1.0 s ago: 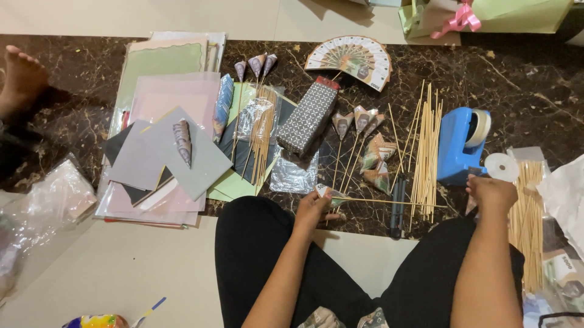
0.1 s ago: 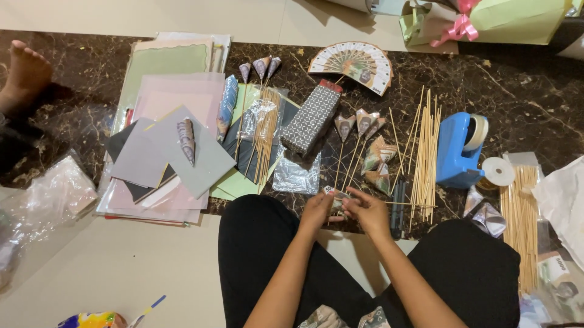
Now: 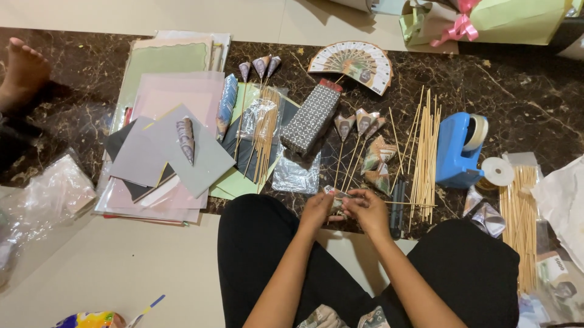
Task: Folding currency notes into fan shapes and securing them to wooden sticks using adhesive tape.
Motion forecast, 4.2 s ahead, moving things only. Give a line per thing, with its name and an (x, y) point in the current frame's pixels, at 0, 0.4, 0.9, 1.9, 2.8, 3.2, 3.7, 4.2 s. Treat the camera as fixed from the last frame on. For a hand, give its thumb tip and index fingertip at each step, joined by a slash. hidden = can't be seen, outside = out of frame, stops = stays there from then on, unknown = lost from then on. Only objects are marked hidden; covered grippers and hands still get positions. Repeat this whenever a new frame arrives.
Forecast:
folded banknote cone on a wooden stick: (367, 200) (367, 200) (363, 200) (350, 161) stops
thin wooden skewer: (398, 147) (398, 147) (398, 147) (398, 147) (398, 147) (398, 147) (405, 146) (418, 152)
left hand: (331, 193)/(335, 197) (334, 196)/(337, 200) (326, 193)/(331, 197) (321, 183)/(301, 176) (328, 193)/(323, 190) (331, 197)/(326, 194) (341, 197)/(336, 192) (365, 173)/(357, 164)
right hand: (346, 202)/(351, 192) (344, 203)/(348, 198) (335, 204)/(335, 195) (405, 204)/(405, 200) (399, 186)/(400, 181) (395, 171)/(401, 168) (399, 164)/(403, 165) (408, 177)/(408, 179)

